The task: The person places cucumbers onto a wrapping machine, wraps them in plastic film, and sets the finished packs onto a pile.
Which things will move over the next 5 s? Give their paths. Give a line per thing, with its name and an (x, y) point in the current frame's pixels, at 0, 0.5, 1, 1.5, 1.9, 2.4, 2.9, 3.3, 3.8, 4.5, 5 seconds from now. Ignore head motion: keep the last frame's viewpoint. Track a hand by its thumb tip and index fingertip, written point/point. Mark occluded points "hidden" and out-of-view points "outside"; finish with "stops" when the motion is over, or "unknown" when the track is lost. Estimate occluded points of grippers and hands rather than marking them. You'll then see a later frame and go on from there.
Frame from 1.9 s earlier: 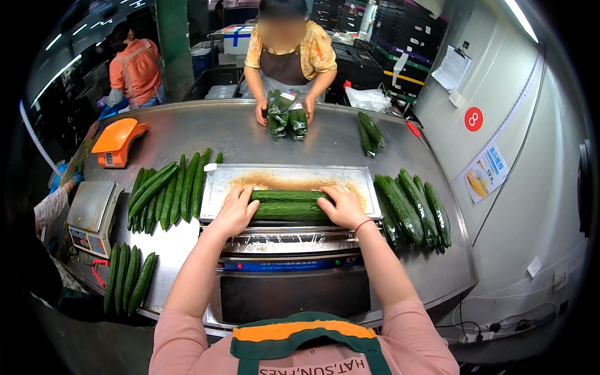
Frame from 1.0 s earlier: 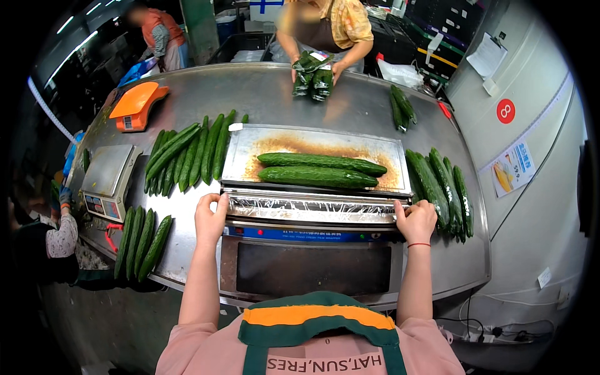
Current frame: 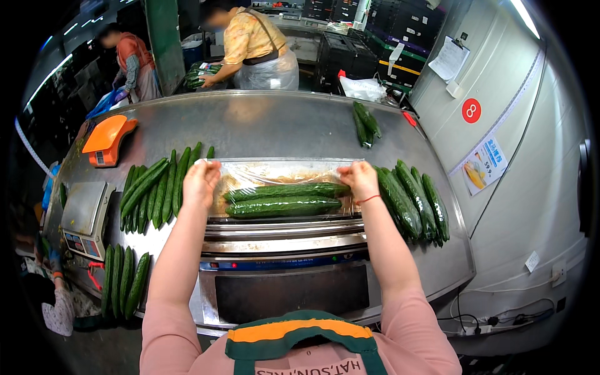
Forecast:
pair of green cucumbers: (285, 200) (285, 202) (288, 277) (247, 269) (248, 254) (303, 278) (288, 249) (278, 207) (291, 220) (410, 195) (396, 198)
pair of green cucumbers: hidden hidden hidden hidden hidden hidden hidden hidden hidden (143, 275) (155, 272)
clear plastic wrapping film: (281, 183) (285, 206) (288, 262) (293, 232) stops
left hand: (201, 160)/(209, 163) (254, 224)/(249, 187) (257, 292)/(243, 265) (199, 251)/(207, 238) (286, 302)/(289, 290) (280, 313)/(284, 254) (275, 274)/(265, 231) (264, 273)/(219, 212) (308, 250)/(302, 198) (171, 281)/(158, 268) (170, 280)/(154, 266)
right hand: (357, 160)/(351, 164) (318, 218)/(323, 185) (326, 293)/(334, 261) (289, 310)/(296, 273) (293, 300)/(311, 260) (337, 288)/(328, 238) (312, 285)/(316, 245) (307, 266)/(302, 230) (304, 262)/(282, 259) (429, 200)/(439, 191) (391, 217)/(393, 203)

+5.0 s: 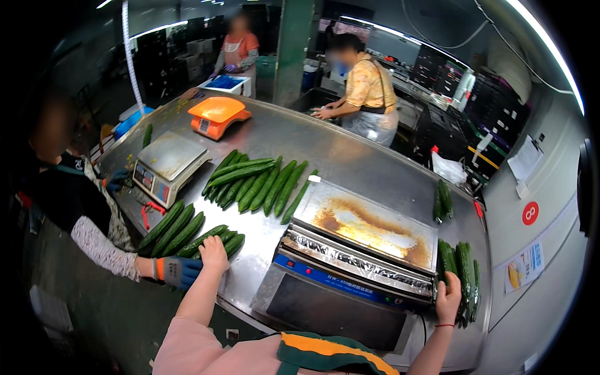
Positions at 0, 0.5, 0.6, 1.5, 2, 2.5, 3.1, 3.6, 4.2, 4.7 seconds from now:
pair of green cucumbers: (214, 245) (226, 226) (268, 216) (375, 236) (374, 235) (372, 236) (363, 233) (370, 235) stops
left hand: (223, 259)/(215, 239) (235, 237)/(233, 216) (275, 231)/(275, 194) (355, 232)/(354, 226) (363, 244)/(361, 231) (330, 222)/(332, 218) (246, 225)/(239, 224) (329, 213)/(326, 197) (279, 231)/(273, 234) (288, 233)/(285, 237)
right hand: (441, 283)/(446, 273) (337, 305)/(337, 277) (311, 294)/(330, 244) (385, 251)/(393, 227) (393, 260)/(398, 248) (393, 261)/(399, 248) (389, 240)/(393, 228) (413, 238)/(407, 236) (425, 281)/(430, 292) (432, 276)/(427, 283)

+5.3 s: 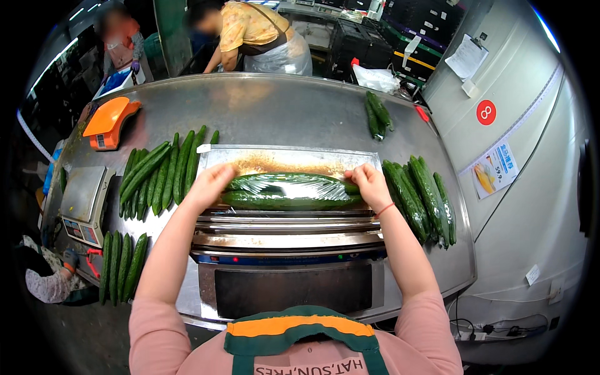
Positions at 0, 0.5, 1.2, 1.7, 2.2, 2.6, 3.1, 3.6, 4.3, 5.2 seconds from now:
pair of green cucumbers: (291, 191) (289, 193) (273, 289) (241, 247) (303, 287) (265, 244) (297, 262) (422, 161) (428, 193) (428, 195)
pair of green cucumbers: (131, 267) (131, 267) (131, 267) (131, 267) (131, 267) (131, 267) (131, 267) (131, 267) (136, 260) (202, 197)
clear plastic wrapping film: (291, 187) (290, 198) (280, 266) stops
left hand: (233, 175)/(232, 166) (253, 214)/(243, 179) (207, 265)/(219, 261) (264, 293)/(270, 285) (263, 302)/(267, 250) (255, 279)/(283, 238) (256, 282)/(264, 232) (190, 257)/(168, 233) (141, 270)/(127, 262) (235, 235)/(213, 182)
right hand: (352, 170)/(351, 174) (332, 214)/(335, 177) (324, 312)/(326, 278) (287, 295)/(297, 264) (354, 274)/(352, 253) (286, 278)/(304, 230) (311, 277)/(306, 237) (424, 206)/(439, 180) (432, 197)/(432, 187) (252, 246)/(252, 187)

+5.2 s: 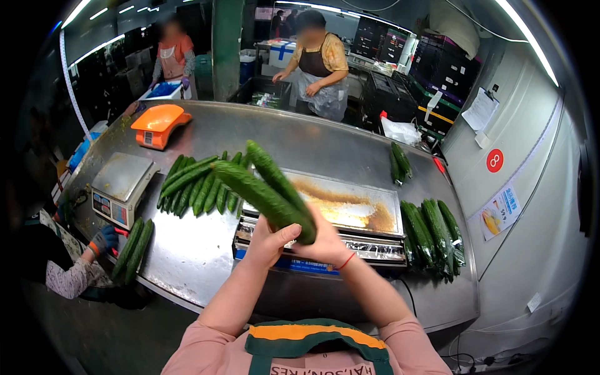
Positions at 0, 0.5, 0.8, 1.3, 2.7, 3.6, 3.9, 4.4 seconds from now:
pair of green cucumbers: (268, 194) (331, 210) (323, 212) (322, 213) (326, 213) (319, 276) (306, 294) (274, 264)
clear plastic wrapping film: (361, 248) (361, 248) (361, 248) (361, 248) (332, 202) (332, 252) (288, 246) (288, 246)
left hand: (289, 227)/(274, 188) (302, 202)/(299, 182) (301, 200)/(299, 190) (298, 199)/(300, 192) (273, 173)/(279, 179) (297, 289)/(287, 256) (276, 279)/(276, 272) (305, 289)/(307, 286)
right hand: (295, 245)/(301, 200) (351, 220)/(348, 199) (348, 206)/(346, 201) (346, 208)/(346, 203) (381, 196)/(377, 200) (346, 296)/(358, 268) (334, 316)/(342, 291) (312, 292)/(320, 264)

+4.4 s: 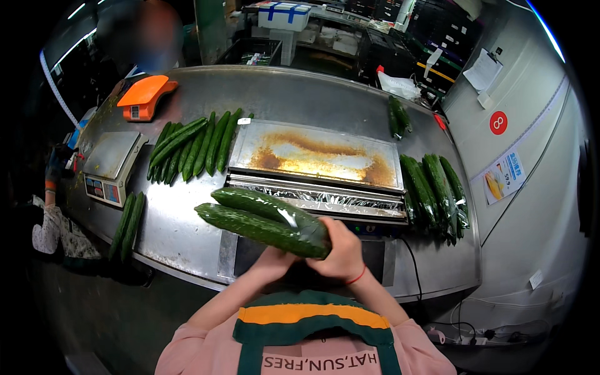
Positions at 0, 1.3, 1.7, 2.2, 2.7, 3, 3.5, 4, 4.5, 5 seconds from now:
pair of green cucumbers: (267, 222) (343, 207) (447, 188) stops
pair of green cucumbers: (127, 226) (127, 226) (127, 226) (141, 215) (203, 152) (288, 144) (327, 162) (325, 169) stops
left hand: (303, 249)/(305, 246) (320, 231)/(331, 184) (163, 232)/(138, 220) (148, 240)/(129, 226) (235, 175)/(232, 161) (325, 182)/(314, 160) (287, 152)/(279, 127) (303, 168)/(295, 145) (253, 150)/(248, 135) (243, 189)/(239, 191)
right hand: (310, 252)/(317, 220) (371, 224)/(362, 185) (460, 191)/(473, 184) (424, 186)/(424, 174) (256, 221)/(253, 171) (330, 198)/(319, 163) (366, 175)/(359, 157) (354, 171)/(361, 159) (390, 170)/(388, 173) (381, 206)/(388, 213)

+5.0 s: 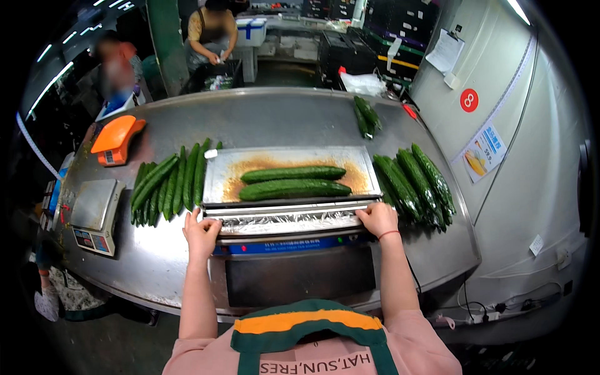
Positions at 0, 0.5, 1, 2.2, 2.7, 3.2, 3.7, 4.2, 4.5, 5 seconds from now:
pair of green cucumbers: (294, 183) (294, 183) (293, 187) (270, 275) (261, 255) (310, 233) (300, 221) (403, 171) (448, 196) hidden
clear plastic wrapping film: (289, 221) (291, 175) (293, 193) (306, 206) stops
left hand: (218, 222)/(214, 225) (178, 170)/(185, 175) (259, 208)/(253, 170) (206, 254)/(229, 243) (287, 307)/(292, 294) (306, 284)/(303, 235) (279, 258)/(284, 217) (304, 227)/(310, 192) (177, 261)/(163, 239) (183, 282)/(173, 275)
right hand: (357, 212)/(367, 216) (388, 153)/(381, 156) (328, 189)/(333, 164) (308, 300)/(311, 268) (310, 268)/(312, 237) (351, 238)/(340, 185) (330, 246)/(351, 200) (415, 215)/(437, 196) (444, 214)/(452, 212) (461, 217)/(464, 216)

